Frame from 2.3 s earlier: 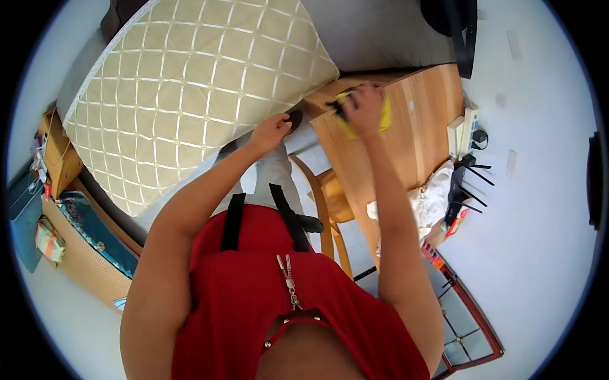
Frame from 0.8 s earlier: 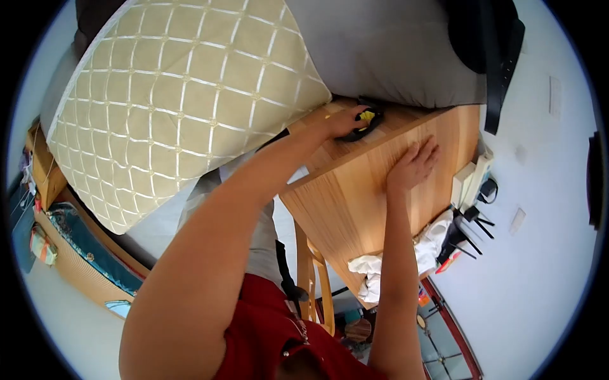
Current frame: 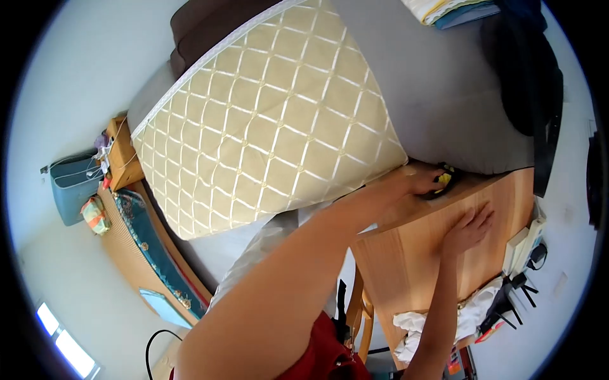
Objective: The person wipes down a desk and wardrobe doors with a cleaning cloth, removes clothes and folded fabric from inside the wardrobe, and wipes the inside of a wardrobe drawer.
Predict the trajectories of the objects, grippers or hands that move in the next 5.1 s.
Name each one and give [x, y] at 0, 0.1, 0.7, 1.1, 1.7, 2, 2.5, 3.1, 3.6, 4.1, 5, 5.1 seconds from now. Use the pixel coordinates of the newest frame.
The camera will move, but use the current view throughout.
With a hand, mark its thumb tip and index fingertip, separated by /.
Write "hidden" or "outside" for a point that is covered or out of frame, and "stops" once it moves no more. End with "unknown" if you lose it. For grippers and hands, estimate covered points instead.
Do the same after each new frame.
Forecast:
yellow and grey cleaning cloth: [440, 181] [424, 182] [438, 190] [377, 213] [398, 233] [363, 246] [300, 256] [380, 254] [382, 300] [165, 303] [149, 324] [155, 333]
left hand: [445, 188]/[445, 173] [428, 188]/[425, 174] [438, 202]/[449, 190] [378, 217]/[386, 205] [392, 241]/[401, 219] [357, 253]/[363, 232] [299, 256]/[324, 235] [267, 250]/[280, 234] [191, 264]/[201, 255] [152, 299]/[157, 284] [148, 326]/[148, 324] [155, 337]/[155, 335]
right hand: [473, 209]/[490, 202] [472, 210]/[490, 203] [472, 210]/[488, 203] [473, 211]/[489, 203] [473, 210]/[489, 204] [473, 211]/[491, 205] [310, 270]/[334, 251] [377, 259]/[374, 251] [379, 309]/[382, 302] [159, 300]/[154, 292] [149, 327]/[147, 319] [155, 334]/[153, 328]

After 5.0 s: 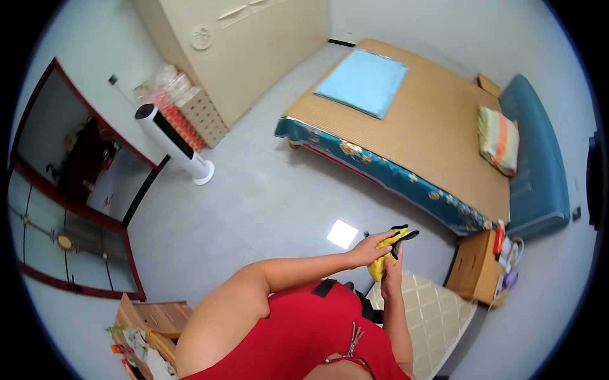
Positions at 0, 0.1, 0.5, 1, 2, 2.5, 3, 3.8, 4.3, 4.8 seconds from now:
yellow and grey cleaning cloth: [389, 250] [373, 233] [285, 157] [251, 110] [220, 57] [244, 37] [264, 8] outside outside outside
left hand: [390, 249]/[392, 231] [371, 229]/[372, 210] [257, 156]/[258, 154] [229, 126]/[230, 125] [215, 55]/[221, 55] [239, 32]/[245, 32] [246, 21]/[247, 22] [259, 0]/outside [264, 2]/outside [265, 2]/[262, 0]
right hand: [387, 256]/[396, 243] [371, 238]/[381, 223] [309, 147]/[306, 143] [260, 87]/[252, 90] [238, 58]/[244, 56] [255, 33]/[247, 40] [263, 9]/[266, 8] outside outside outside

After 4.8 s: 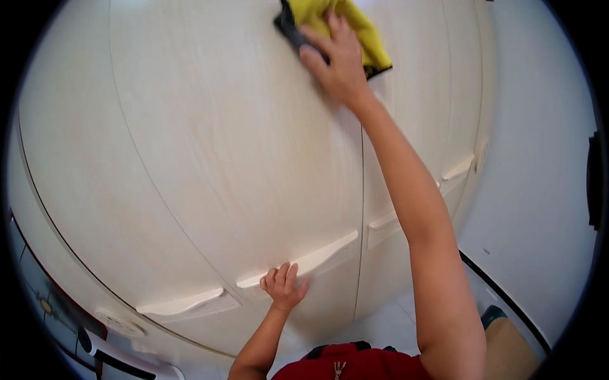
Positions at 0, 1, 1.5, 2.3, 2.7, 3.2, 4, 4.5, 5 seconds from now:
yellow and grey cleaning cloth: [333, 33] [387, 79] [437, 153] [466, 123] [473, 149] [485, 125] [482, 134] [471, 117] [472, 119]
cream wardrobe door with long handle: [460, 133] [460, 133] [460, 133] [460, 133] [460, 133] [460, 133] [460, 133] [445, 125] [469, 132]
left hand: [305, 277]/[294, 267] [302, 280]/[297, 267] [306, 272]/[297, 263] [422, 236]/[420, 227] [451, 213]/[451, 206] [465, 172]/[464, 175] [459, 166]/[458, 169] [450, 177]/[450, 181] [464, 194]/[461, 194]
right hand: [301, 55]/[302, 29] [361, 68]/[375, 45] [423, 155]/[436, 140] [454, 125]/[464, 113] [468, 153]/[473, 142] [480, 127]/[485, 120] [476, 138]/[480, 128] [467, 125]/[469, 114] [469, 129]/[470, 118]

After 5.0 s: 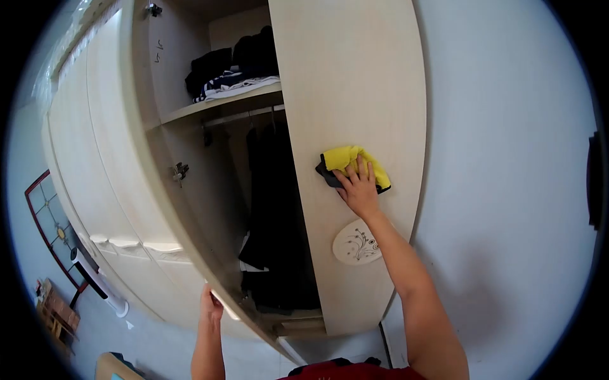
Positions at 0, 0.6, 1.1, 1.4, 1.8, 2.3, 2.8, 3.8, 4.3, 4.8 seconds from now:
yellow and grey cleaning cloth: [353, 170] [336, 124] [328, 208] [379, 163] [353, 220] [390, 234] [372, 219] [448, 280] [431, 294] [430, 267]
cream wardrobe door with long handle: [157, 199] [127, 211] [141, 236] [161, 243] [161, 243] [161, 243] [161, 243] [161, 243] [174, 275] [172, 280]
cream wardrobe door with round floral ornament: [354, 171] [354, 171] [354, 171] [354, 171] [354, 171] [366, 204] [354, 219] [422, 304] stops
left hand: [211, 280]/[218, 279] [157, 294]/[163, 294] [198, 344]/[200, 347] [262, 368]/[264, 370] [294, 260]/[291, 253] [312, 209]/[311, 207] [319, 233]/[314, 243] [297, 344]/[297, 333] [233, 342]/[229, 331] [234, 347]/[232, 338]
right hand: [339, 190]/[335, 170] [316, 137]/[317, 113] [324, 227]/[315, 215] [363, 166]/[366, 150] [350, 230]/[342, 222] [385, 241]/[386, 231] [371, 224]/[379, 206] [439, 280]/[433, 269] [424, 299]/[421, 290] [424, 274]/[419, 262]

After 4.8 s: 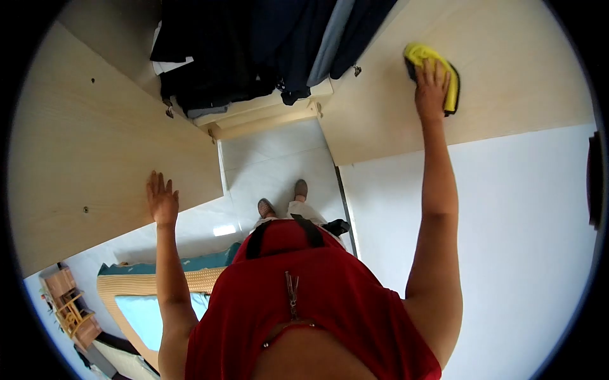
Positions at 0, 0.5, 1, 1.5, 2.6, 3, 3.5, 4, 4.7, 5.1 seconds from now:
yellow and grey cleaning cloth: [433, 78] [372, 103] [338, 99] [330, 89] [324, 93] [310, 119] [287, 149] [287, 155] stops
cream wardrobe door with long handle: [81, 147] [177, 160] stops
bundle of black and light blue clothes: [294, 93] [294, 93] [294, 93] [294, 93] [298, 89] [289, 88] [303, 92] [307, 91] [314, 90] [308, 93]
left hand: [175, 193]/[169, 181] [241, 235]/[231, 228] [277, 199]/[270, 194] [265, 130]/[259, 122] [288, 101]/[290, 94] [276, 95]/[271, 89] [298, 101]/[296, 91] [300, 100]/[304, 91] [308, 97]/[314, 91] [296, 97]/[296, 89]
right hand: [422, 83]/[419, 65] [385, 98]/[370, 92] [333, 98]/[327, 93] [321, 89]/[320, 83] [319, 100]/[318, 93] [311, 119]/[310, 112] [292, 146]/[290, 140] [289, 149]/[285, 145] [287, 152]/[282, 147] [286, 156]/[283, 151]

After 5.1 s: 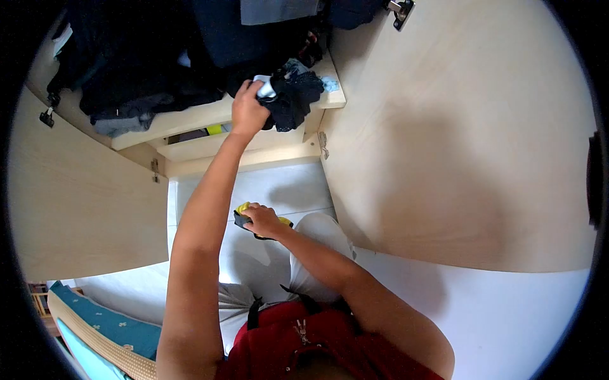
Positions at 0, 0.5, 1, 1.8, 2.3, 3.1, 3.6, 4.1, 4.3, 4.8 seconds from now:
bundle of black and light blue clothes: [289, 95] [257, 112] [233, 131] [215, 185] [195, 190] hidden hidden hidden hidden hidden
black plastic bag with red print: [310, 46] [310, 46] [310, 46] [310, 46] [310, 46] [310, 46] [307, 46] [304, 56] [303, 72] [302, 76]
left hand: [262, 102]/[263, 82] [236, 127]/[231, 109] [200, 146]/[211, 138] [176, 186]/[189, 174] [187, 203]/[181, 196] [98, 308]/[97, 308] [105, 326]/[105, 329] [95, 329]/[95, 329] [120, 262]/[117, 255] [270, 134]/[272, 116]
right hand: [248, 222]/[244, 212] [290, 88]/[303, 79] [263, 102]/[259, 100] [208, 168]/[204, 158] [181, 190]/[176, 180] [268, 66]/[276, 55] [283, 52]/[301, 38] [282, 73]/[289, 71] [277, 94]/[282, 93] [277, 99]/[280, 96]

